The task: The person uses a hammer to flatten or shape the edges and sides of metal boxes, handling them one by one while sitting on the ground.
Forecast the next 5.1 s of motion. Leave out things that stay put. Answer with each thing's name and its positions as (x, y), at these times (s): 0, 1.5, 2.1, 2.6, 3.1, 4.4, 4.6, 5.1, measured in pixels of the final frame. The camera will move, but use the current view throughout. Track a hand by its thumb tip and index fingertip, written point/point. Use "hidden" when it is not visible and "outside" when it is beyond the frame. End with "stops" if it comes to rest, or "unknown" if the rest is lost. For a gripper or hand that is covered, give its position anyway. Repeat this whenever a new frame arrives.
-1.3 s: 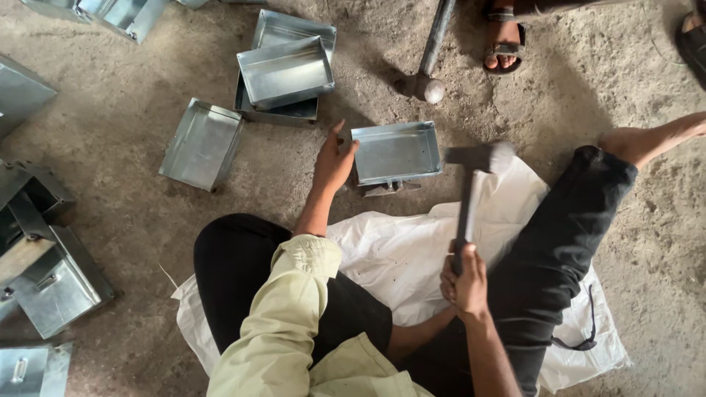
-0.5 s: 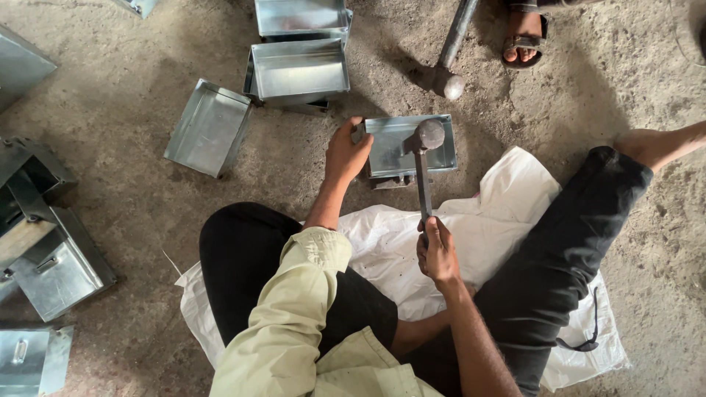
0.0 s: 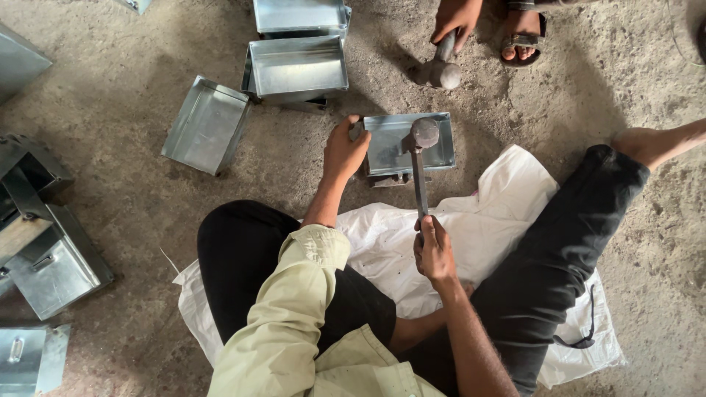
left hand: (368, 132)/(360, 117) (335, 110)/(337, 99) (324, 108)/(329, 100) (327, 111)/(318, 111) (369, 141)/(360, 110) (372, 134)/(356, 116) (326, 100)/(322, 97) (296, 104)/(292, 108)
right hand: (429, 215)/(418, 232) (432, 211)/(420, 229) (433, 210)/(421, 228) (416, 220)/(412, 228) (441, 223)/(424, 239) (430, 220)/(419, 239) (430, 219)/(419, 239) (418, 219)/(412, 239)

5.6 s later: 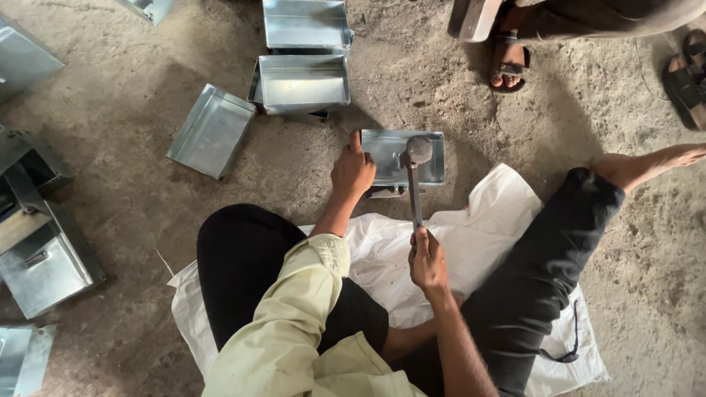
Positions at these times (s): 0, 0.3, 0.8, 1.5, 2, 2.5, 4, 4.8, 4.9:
iron hammer: (414, 190) (414, 187) (419, 187) (417, 187) (415, 178) (431, 193) (421, 225) (481, 215) (469, 212)
shallow galvanized metal box: (402, 158) (404, 157) (405, 157) (404, 157) (405, 153) (412, 164) (424, 171) (402, 164) (407, 149)
left hand: (366, 156)/(353, 130) (371, 161)/(355, 133) (366, 138)/(345, 123) (317, 120)/(315, 119) (371, 158)/(351, 128) (375, 161)/(360, 125) (372, 159)/(375, 135) (359, 152)/(361, 130) (362, 146)/(367, 121)
right hand: (424, 227)/(413, 246) (427, 224)/(417, 245) (429, 222)/(418, 244) (427, 222)/(417, 244) (428, 221)/(419, 240) (438, 235)/(431, 253) (402, 250)/(407, 267) (461, 252)/(463, 263) (453, 251)/(457, 262)

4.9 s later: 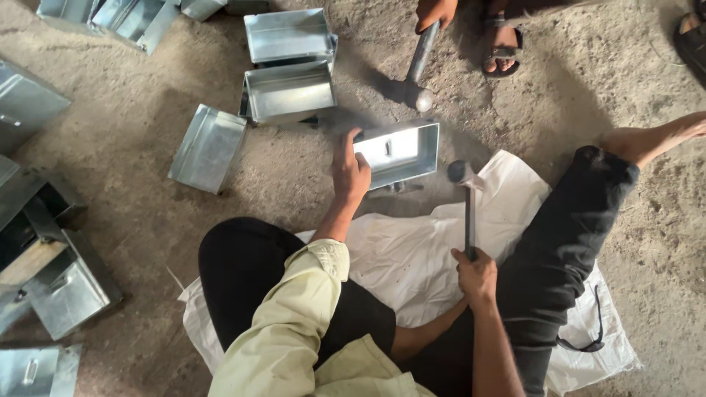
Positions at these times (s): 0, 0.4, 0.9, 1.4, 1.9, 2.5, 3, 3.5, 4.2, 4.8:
iron hammer: (470, 210) (472, 202) (428, 195) (465, 205) (456, 209) (479, 232) (509, 256) (453, 237) stops
shallow galvanized metal box: (396, 154) (399, 139) (405, 142) (406, 147) (409, 144) (379, 143) (214, 109) outside hidden hidden
shallow galvanized metal box: (207, 149) (207, 149) (207, 149) (207, 149) (207, 149) (207, 149) (207, 149) (199, 158) (369, 171) (376, 163)
left hand: (356, 155)/(357, 131) (358, 137)/(358, 113) (366, 141)/(367, 120) (366, 145)/(368, 125) (368, 141)/(370, 121) (339, 151)/(323, 129) (210, 169)/(217, 146) (234, 171)/(222, 161) (395, 180)/(390, 175) (360, 180)/(345, 150)
right hand: (458, 250)/(464, 261) (449, 230)/(457, 217) (423, 234)/(425, 234) (446, 233)/(445, 236) (439, 234)/(440, 236) (475, 241)/(468, 250) (485, 255)/(486, 271) (438, 245)/(442, 251) stops

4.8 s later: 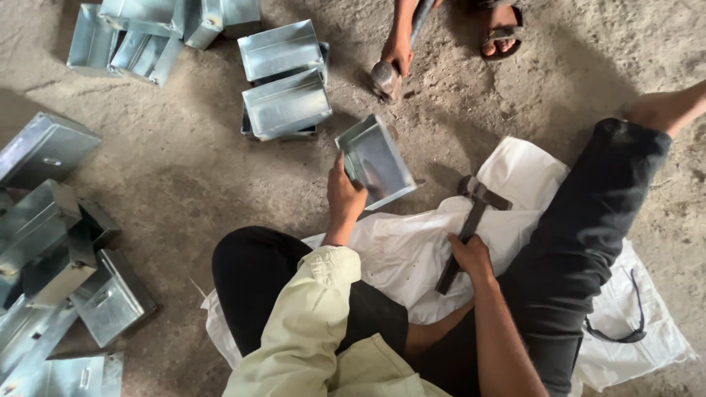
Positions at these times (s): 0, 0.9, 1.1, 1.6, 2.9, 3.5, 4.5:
iron hammer: (469, 225) (470, 224) (467, 224) (477, 224) (388, 180) (482, 227) (471, 239)
shallow galvanized metal box: (375, 162) (381, 160) (366, 183) (382, 173) (377, 153) (315, 133) (387, 145)
left hand: (361, 181)/(342, 153) (366, 150)/(347, 105) (343, 145)/(350, 123) (336, 167)/(333, 147) (348, 162)/(340, 146) (322, 155)/(339, 149) (360, 160)/(356, 156)
right hand: (450, 236)/(462, 248) (450, 238)/(464, 245) (449, 237)/(462, 245) (461, 226)/(462, 227) (413, 211)/(418, 204) (483, 235)/(473, 235) (463, 161)/(472, 161)

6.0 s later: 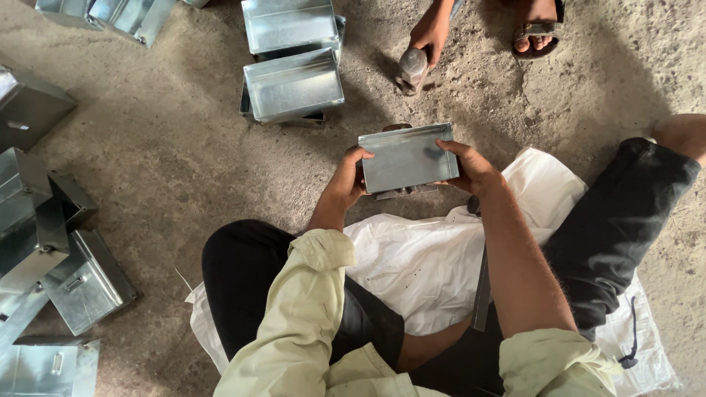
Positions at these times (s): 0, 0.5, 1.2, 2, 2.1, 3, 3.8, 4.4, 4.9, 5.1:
iron hammer: (484, 270) (484, 270) (452, 222) (420, 195) (420, 196) (419, 198) (418, 199) (421, 202) (492, 217) (530, 233)
shallow galvanized metal box: (408, 158) (408, 161) (408, 161) (408, 161) (408, 161) (408, 161) (408, 161) (408, 161) (403, 156) (393, 157)
left hand: (369, 154)/(377, 153) (346, 134)/(326, 125) (352, 148)/(333, 131) (342, 145)/(333, 137) (341, 145)/(333, 137) (230, 167)/(251, 139) (228, 166)/(248, 140) (322, 153)/(301, 143) (366, 164)/(352, 136) (352, 162)/(337, 136)
right hand: (440, 141)/(432, 146) (469, 265)/(511, 245) (461, 270)/(440, 286) (431, 233)/(421, 250) (431, 233)/(421, 250) (431, 237)/(419, 255) (429, 236)/(418, 256) (434, 238)/(423, 259) (480, 252)/(451, 264) (523, 258)/(490, 265)

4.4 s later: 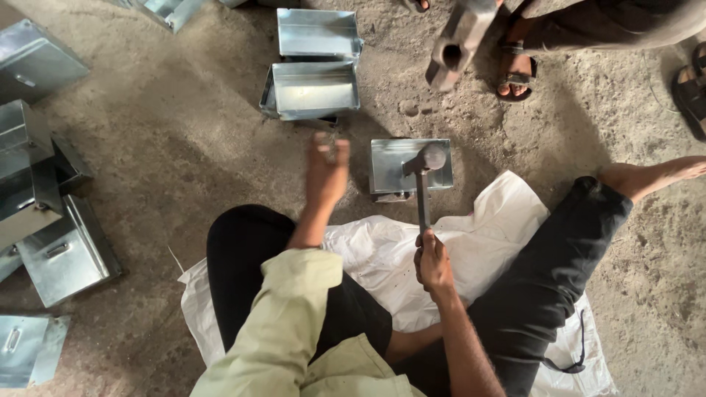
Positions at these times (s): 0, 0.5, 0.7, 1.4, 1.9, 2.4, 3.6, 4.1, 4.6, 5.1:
iron hammer: (422, 196) (482, 214) (511, 231) (551, 280) (470, 235) (479, 241) (456, 240) stops
shallow galvanized metal box: (410, 165) (410, 154) (401, 154) (312, 133) hidden hidden hidden hidden hidden hidden
shallow galvanized metal box: (316, 89) (316, 89) (316, 89) (316, 89) (316, 89) (303, 113) (403, 159) stops
left hand: (342, 141)/(317, 132) (372, 160)/(365, 132) (361, 156)/(351, 130) (307, 179)/(285, 159) (302, 118)/(271, 98) (262, 119)/(251, 109) (369, 164)/(364, 154) (370, 158)/(370, 153) stops
right hand: (432, 229)/(419, 248) (470, 244)/(444, 254) (503, 252)/(475, 258) (519, 273)/(510, 291) (447, 241)/(438, 253) (462, 236)/(464, 242) (435, 162)/(426, 163) (437, 151)/(423, 156) stops

